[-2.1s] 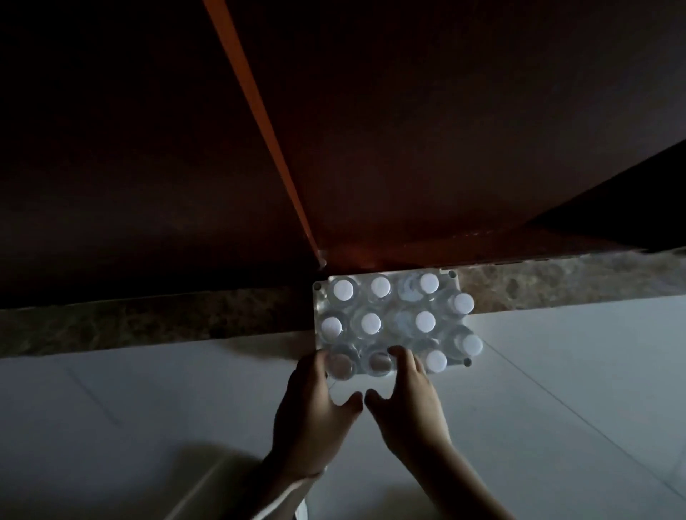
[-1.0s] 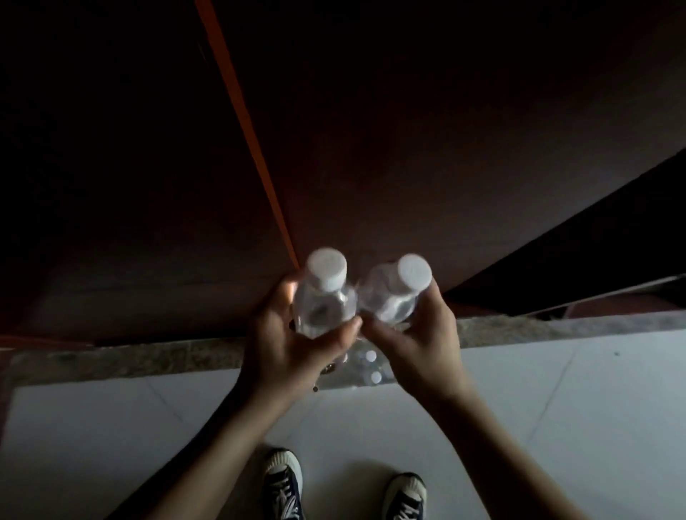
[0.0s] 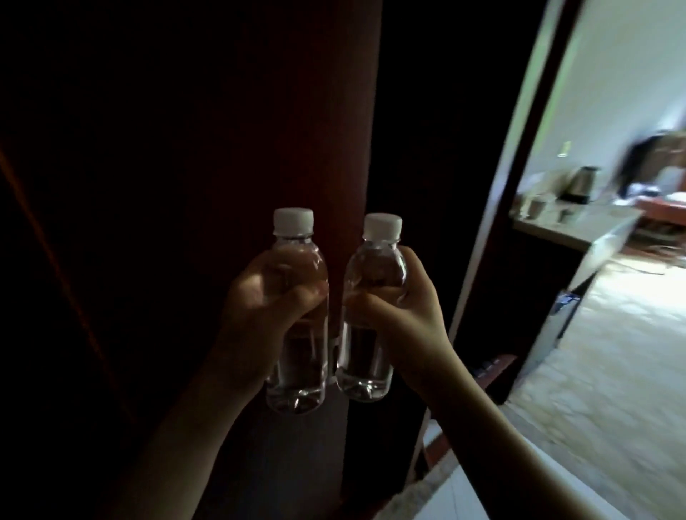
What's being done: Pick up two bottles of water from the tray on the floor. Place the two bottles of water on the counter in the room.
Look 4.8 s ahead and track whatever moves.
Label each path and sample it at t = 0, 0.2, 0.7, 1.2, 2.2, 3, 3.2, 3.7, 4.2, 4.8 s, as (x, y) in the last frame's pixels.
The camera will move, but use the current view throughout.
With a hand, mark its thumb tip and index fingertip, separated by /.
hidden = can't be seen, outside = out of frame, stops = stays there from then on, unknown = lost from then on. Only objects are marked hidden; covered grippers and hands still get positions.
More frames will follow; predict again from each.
clear water bottle with white cap: (296, 313) (417, 300) outside outside outside (657, 171) (634, 174) (603, 187) (594, 198) (594, 197)
clear water bottle with white cap: (371, 309) (505, 317) outside outside outside outside (657, 178) (613, 185) (609, 190) (602, 193)
left hand: (328, 283)/(314, 259) (452, 286)/(436, 253) outside outside outside (668, 168)/(658, 168) (641, 173)/(633, 171) (604, 190)/(592, 188) (596, 207)/(580, 208) (597, 210)/(582, 208)
right hand: (346, 300)/(361, 266) (477, 302)/(495, 271) outside outside outside (679, 174)/outside (650, 175)/(653, 171) (604, 191)/(604, 185) (601, 205)/(600, 197) (598, 210)/(593, 203)

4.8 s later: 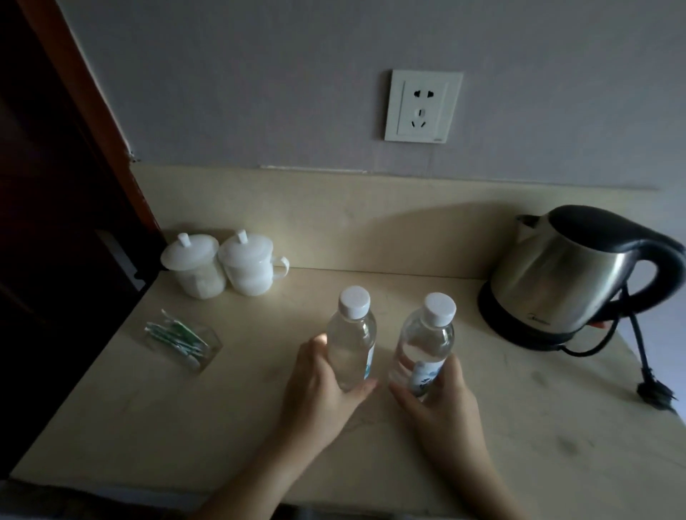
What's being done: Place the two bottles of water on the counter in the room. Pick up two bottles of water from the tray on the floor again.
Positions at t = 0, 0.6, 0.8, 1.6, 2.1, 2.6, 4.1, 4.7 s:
clear water bottle with white cap: (352, 341) (358, 272) (359, 256) (367, 244) (366, 242) (358, 264) hidden hidden
clear water bottle with white cap: (423, 346) (404, 276) (400, 260) (400, 243) (402, 244) (394, 267) hidden hidden
left hand: (379, 388)/(336, 347) (359, 313)/(357, 286) (363, 292)/(355, 264) (363, 282)/(356, 258) (365, 284)/(348, 256) (139, 331)/(132, 316) unknown
right hand: (392, 390)/(417, 359) (379, 315)/(405, 294) (380, 299)/(402, 288) (384, 281)/(401, 272) (384, 282)/(402, 273) (202, 296)/(216, 291) unknown

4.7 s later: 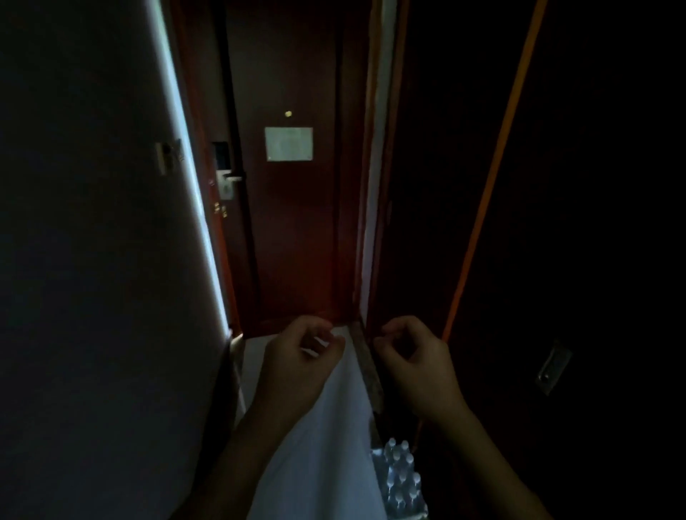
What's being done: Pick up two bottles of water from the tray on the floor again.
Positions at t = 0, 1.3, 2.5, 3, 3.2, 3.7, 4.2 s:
clear water bottle with white cap: hidden (414, 363) (388, 489) (410, 427) (424, 382) (453, 252) (469, 203)
clear water bottle with white cap: hidden (418, 367) (398, 497) (420, 434) (437, 387) (470, 255) (472, 202)
left hand: (338, 338)/(336, 331) (418, 361)/(417, 355) (388, 496)/(394, 487) (407, 435)/(410, 426) (422, 392)/(425, 384) (459, 256)/(463, 256) (475, 199)/(487, 207)
right hand: (377, 340)/(380, 332) (439, 358)/(441, 356) (389, 496)/(403, 498) (409, 438)/(426, 441) (429, 398)/(442, 394) (472, 264)/(490, 262) (489, 210)/(511, 210)

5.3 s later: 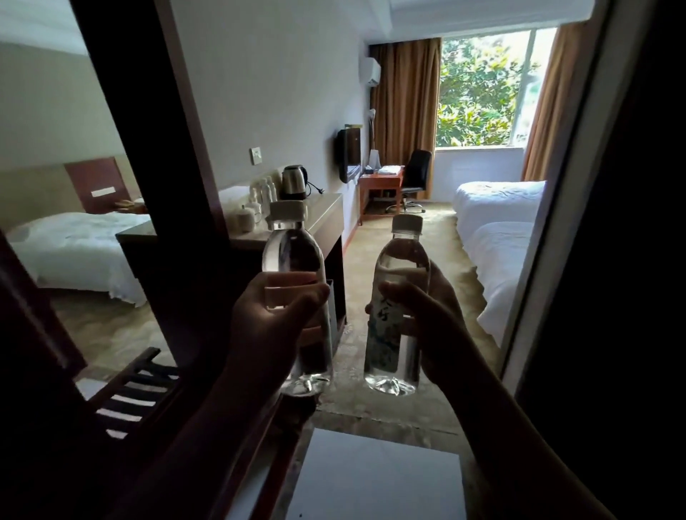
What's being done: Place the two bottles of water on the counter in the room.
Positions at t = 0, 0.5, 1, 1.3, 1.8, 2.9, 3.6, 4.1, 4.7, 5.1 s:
clear water bottle with white cap: (296, 300) (336, 224) (352, 194) (356, 187) (342, 178) (293, 196) (285, 200) (266, 197) (256, 204) (257, 202)
clear water bottle with white cap: (398, 306) (390, 226) (390, 192) (390, 182) (370, 167) (306, 182) (298, 188) (280, 189) stops
left hand: (325, 294)/(312, 278) (350, 217)/(343, 211) (363, 189)/(357, 186) (367, 181)/(359, 180) (350, 176)/(345, 172) (301, 194)/(289, 196) (292, 206)/(284, 198) (275, 201)/(266, 199) (266, 209)/(254, 208) (268, 203)/(255, 207)
right hand: (379, 285)/(384, 253) (382, 216)/(385, 206) (384, 188)/(388, 183) (385, 179)/(385, 171) (368, 165)/(365, 161) (303, 191)/(300, 181) (301, 200)/(297, 193) (284, 198)/(280, 193) stops

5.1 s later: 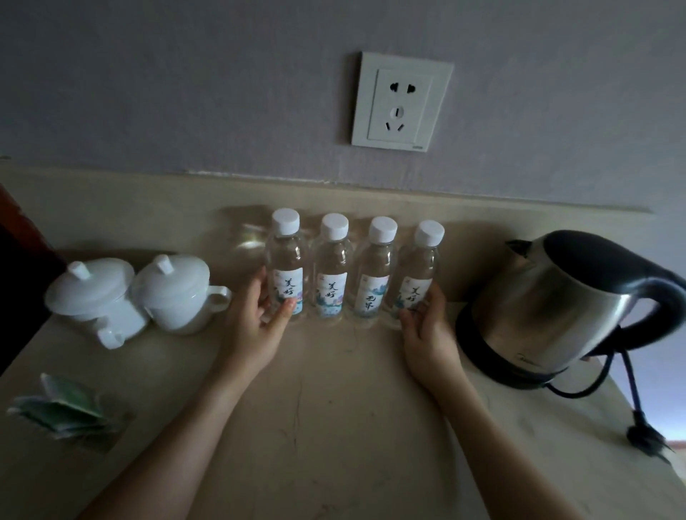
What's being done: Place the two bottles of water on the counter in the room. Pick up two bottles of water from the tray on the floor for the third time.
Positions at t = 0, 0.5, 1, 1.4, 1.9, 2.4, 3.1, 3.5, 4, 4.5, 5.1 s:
left hand: (294, 300)/(274, 272) (256, 330)/(248, 321) unknown
right hand: (404, 311)/(421, 281) (358, 330)/(372, 307) unknown

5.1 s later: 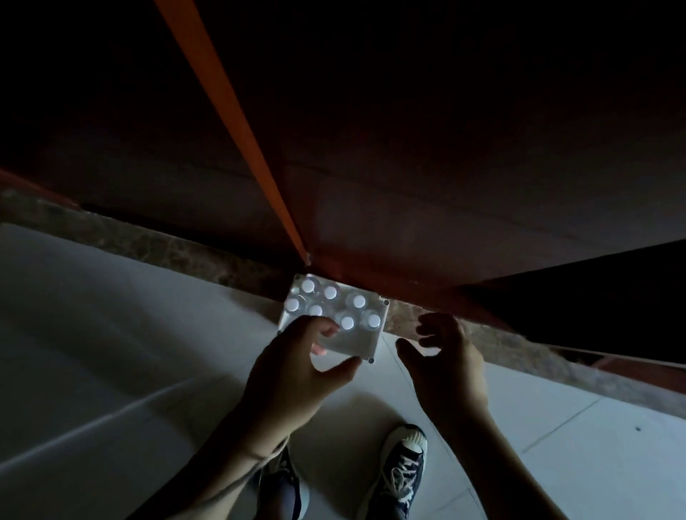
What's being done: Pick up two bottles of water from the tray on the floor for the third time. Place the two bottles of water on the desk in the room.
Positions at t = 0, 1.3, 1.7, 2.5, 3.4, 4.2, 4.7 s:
clear water bottle with white cap: (346, 323) (436, 280) hidden hidden hidden hidden hidden
clear water bottle with white cap: (371, 321) (493, 280) hidden hidden hidden hidden hidden
left hand: (360, 361)/(342, 328) (469, 324)/(427, 251) unknown
right hand: (394, 340)/(412, 320) (455, 306)/(487, 269) unknown

